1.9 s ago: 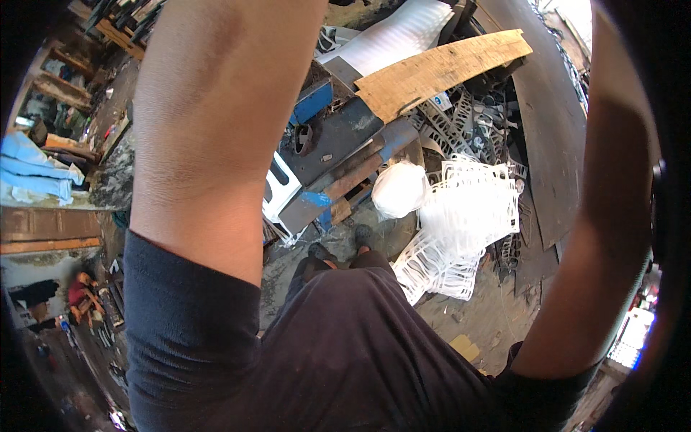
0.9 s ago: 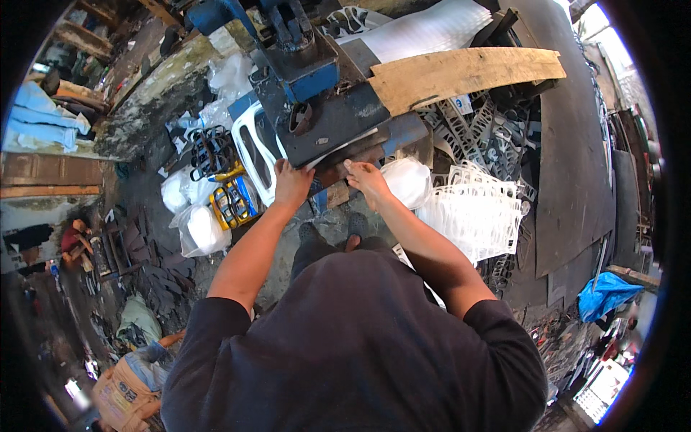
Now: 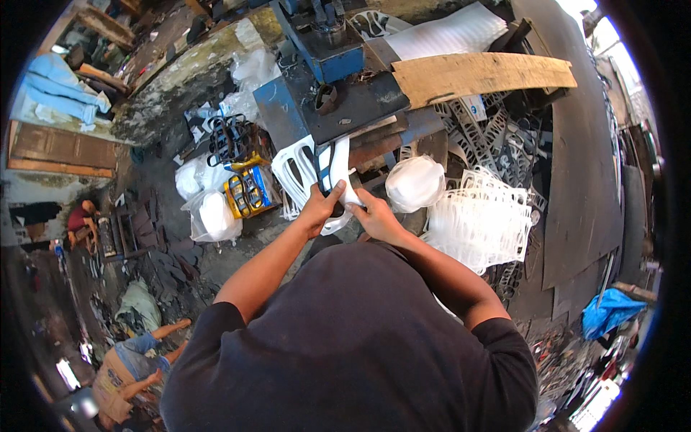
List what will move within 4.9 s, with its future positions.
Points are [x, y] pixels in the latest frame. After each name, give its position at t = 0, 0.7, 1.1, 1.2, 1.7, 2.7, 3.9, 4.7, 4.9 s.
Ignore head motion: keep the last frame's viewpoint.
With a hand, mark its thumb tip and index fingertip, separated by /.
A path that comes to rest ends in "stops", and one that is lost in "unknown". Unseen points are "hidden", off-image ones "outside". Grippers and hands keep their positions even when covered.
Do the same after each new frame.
white foam sheet with cut-outs: [302, 178] [310, 197] [376, 176] [411, 188] [359, 183] [566, 225] [489, 225] stops
stack of white foam insoles: [340, 167] [340, 205] [368, 206] [389, 206] [410, 211] [480, 199] [474, 180] [482, 129] [472, 127]
blue sole-shaped metal cutting die: [326, 168] [319, 204] hidden hidden hidden hidden [478, 181] [464, 101] [426, 71]
left hand: [342, 183]/[328, 186] [315, 245]/[334, 210] [346, 241]/[368, 211] [360, 241]/[382, 210] [386, 240]/[395, 210] [467, 226]/[465, 199] [459, 210]/[461, 167] [459, 126]/[444, 98] [428, 93]/[406, 74]
right hand: [350, 206]/[351, 199] [351, 248]/[352, 231] [441, 220]/[445, 205] [482, 206]/[484, 193] [462, 217]/[460, 202] unknown

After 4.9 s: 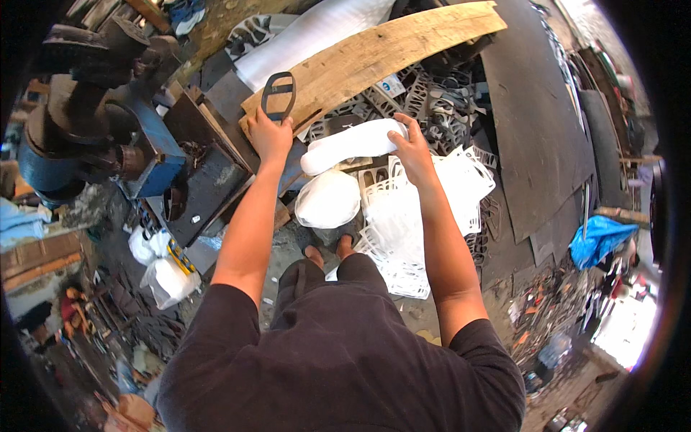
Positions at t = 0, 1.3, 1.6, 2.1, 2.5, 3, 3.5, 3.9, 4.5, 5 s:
stack of white foam insoles: [352, 144] [342, 196] [344, 192] [338, 194] [329, 200] hidden hidden hidden hidden hidden
blue sole-shaped metal cutting die: [279, 97] [272, 130] stops
left hand: [291, 119]/[261, 108] [314, 202]/[307, 200] [314, 196]/[310, 195] [324, 201]/[324, 196] [321, 198]/[321, 193] [317, 206]/[317, 199] [309, 221]/[305, 221] [313, 223]/[310, 221] [351, 224]/[353, 204] [347, 217]/[344, 204]
right hand: [392, 132]/[395, 118] [337, 198]/[355, 200] [333, 200]/[356, 197] [326, 204]/[342, 205] [319, 211]/[337, 205] [321, 203]/[339, 198] [317, 209]/[340, 201] [330, 207]/[349, 201] [352, 205]/[358, 205] [352, 210]/[357, 206]

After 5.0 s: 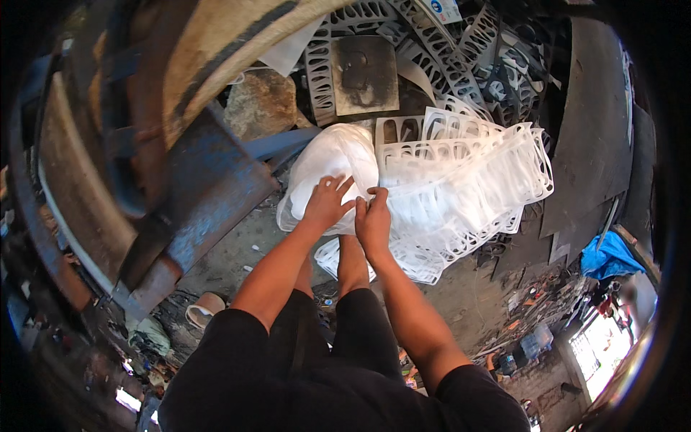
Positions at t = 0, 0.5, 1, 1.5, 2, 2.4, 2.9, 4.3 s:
large plastic bag full of white insoles: [333, 175] [320, 202] [246, 303] [139, 353] [105, 322] [130, 264] stops
clear plastic bag with a few white insoles: hidden hidden [119, 205] [119, 205] [119, 205] [119, 205] [119, 205] [83, 237]
left hand: [351, 203]/[349, 181] [316, 241]/[318, 228] [248, 331]/[229, 324] [153, 383]/[139, 386] [110, 342]/[103, 339] [133, 278]/[130, 273] [136, 271]/[131, 267] [76, 269]/[69, 270]
right hand: [361, 201]/[372, 194] [333, 233]/[338, 224] [237, 320]/[250, 314] [136, 369]/[139, 366] [98, 330]/[100, 325] [132, 257]/[134, 253] [130, 261]/[131, 254] [99, 259]/[93, 258]

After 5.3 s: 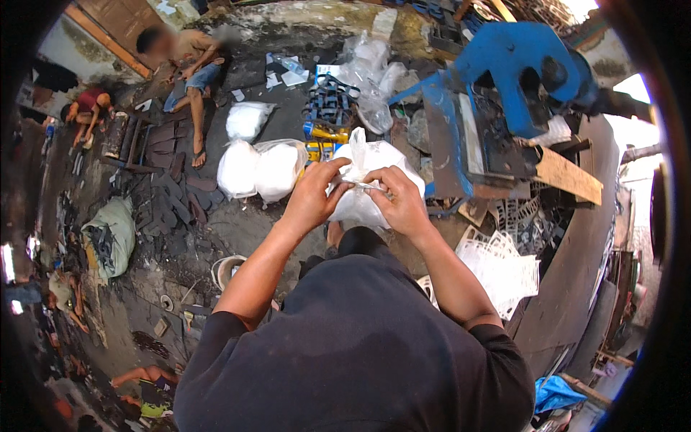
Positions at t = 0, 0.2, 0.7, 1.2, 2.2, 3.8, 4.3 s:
clear plastic bag with a few white insoles: [373, 184] [370, 219] [406, 231] [449, 247] [455, 234] [462, 240] [474, 243]
left hand: [346, 185]/[346, 165] [340, 187]/[338, 178] [411, 196]/[405, 199] [487, 241]/[479, 230] [431, 218]/[429, 212] [471, 224]/[462, 220] [463, 210]/[462, 218]
right hand: [373, 192]/[370, 179] [400, 223]/[402, 207] [450, 256]/[455, 246] [486, 245]/[494, 235] [512, 251]/[515, 250] [517, 250]/[516, 248] [527, 245]/[515, 245]

